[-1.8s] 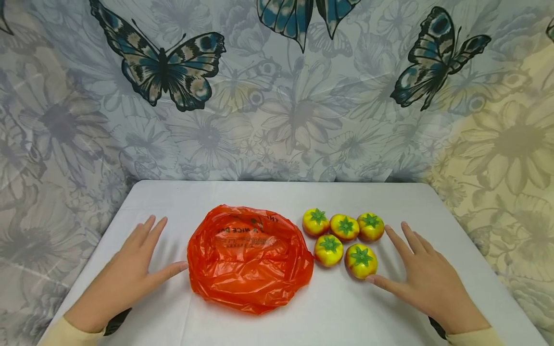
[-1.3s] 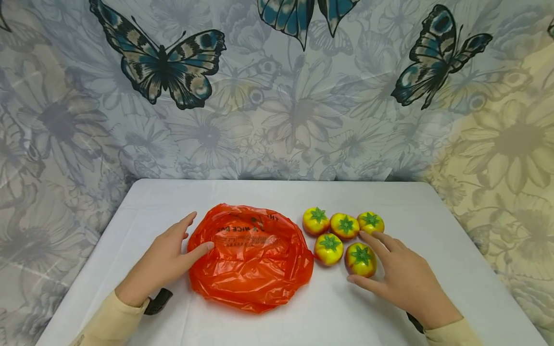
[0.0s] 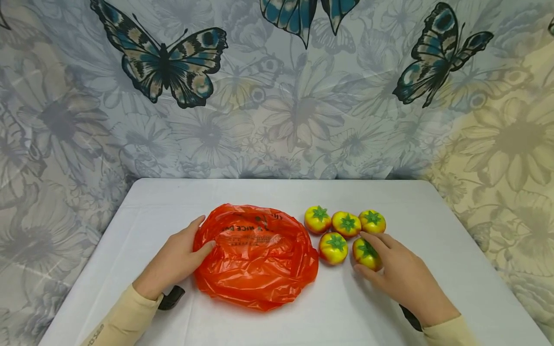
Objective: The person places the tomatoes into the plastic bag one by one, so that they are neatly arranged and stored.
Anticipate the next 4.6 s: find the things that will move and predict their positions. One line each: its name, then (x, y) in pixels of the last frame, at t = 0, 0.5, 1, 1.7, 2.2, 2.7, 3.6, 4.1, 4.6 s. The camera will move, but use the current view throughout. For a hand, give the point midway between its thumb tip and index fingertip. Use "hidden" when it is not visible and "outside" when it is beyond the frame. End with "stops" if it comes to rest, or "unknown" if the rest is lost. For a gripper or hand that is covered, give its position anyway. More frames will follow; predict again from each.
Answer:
yellow-red tomato with green top: (367, 254) (340, 225) (274, 214) (230, 224) (228, 229) (226, 232) stops
right hand: (365, 252) (340, 222) (273, 213) (229, 223) (227, 228) (226, 231) (226, 233) (226, 231) (267, 227)

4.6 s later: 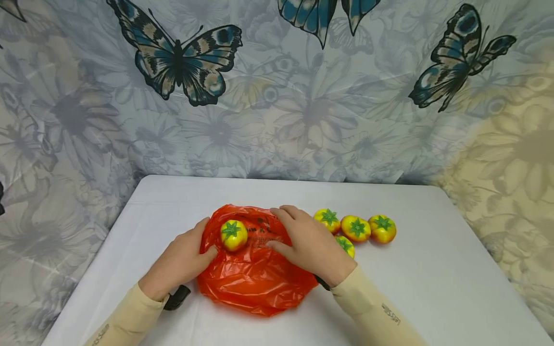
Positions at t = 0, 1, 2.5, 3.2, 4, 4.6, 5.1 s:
yellow-red tomato with green top: (345, 250) (339, 252) (321, 225) (277, 220) (258, 228) stops
right hand: (276, 229) (342, 252) (324, 228) (279, 222) (259, 228) stops

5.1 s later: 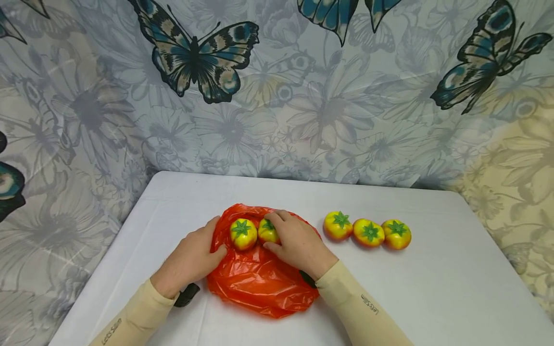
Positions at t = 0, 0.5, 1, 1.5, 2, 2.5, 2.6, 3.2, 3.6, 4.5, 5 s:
yellow-red tomato with green top: (396, 235) (396, 235) (396, 235) (396, 235) (396, 235) (396, 235) (396, 235) (398, 235) (398, 234) (400, 224) (360, 217)
right hand: (272, 232) (273, 231) (272, 232) (272, 231) (298, 223) (379, 224) (386, 225) (397, 232) (398, 233) (401, 223) (360, 216)

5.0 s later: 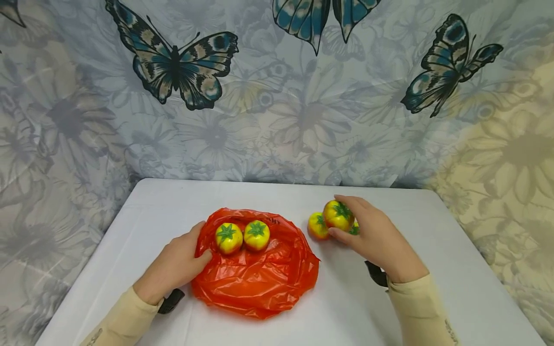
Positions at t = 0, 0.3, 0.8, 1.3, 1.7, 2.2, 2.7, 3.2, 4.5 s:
yellow-red tomato with green top: (338, 215) (290, 224) (244, 250) (227, 269) (225, 270) (222, 271) (222, 270) (222, 271) (228, 269)
right hand: (340, 215) (292, 224) (245, 252) (228, 272) (226, 274) (224, 272) (223, 271) (224, 272) (339, 226)

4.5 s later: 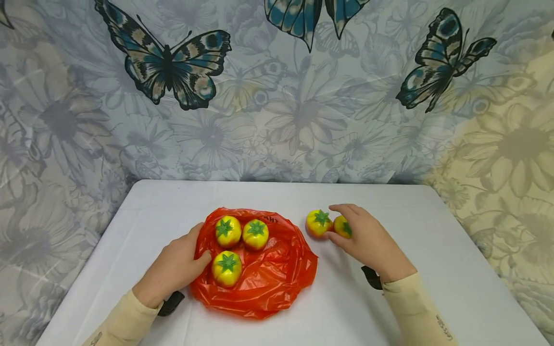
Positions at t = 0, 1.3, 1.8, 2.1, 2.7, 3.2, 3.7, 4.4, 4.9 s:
yellow-red tomato with green top: (345, 228) (346, 228) (350, 226) (354, 224) (353, 222) (331, 228) (301, 229) (261, 256) (255, 265)
right hand: (336, 223) (348, 227) (351, 225) (356, 223) (355, 221) (332, 227) (300, 230) (262, 258) (255, 269)

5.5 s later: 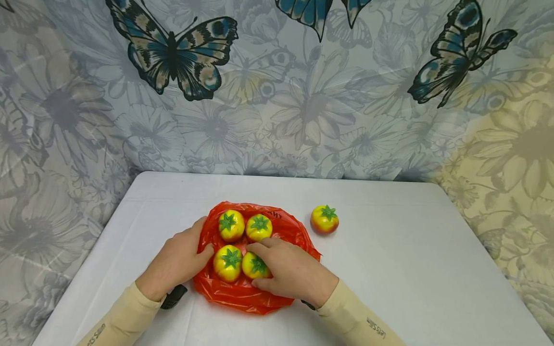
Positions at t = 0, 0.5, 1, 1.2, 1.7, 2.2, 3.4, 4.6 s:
right hand: (257, 269) (257, 273) (258, 275) (258, 275) (258, 273) (282, 240) (325, 213) (320, 212)

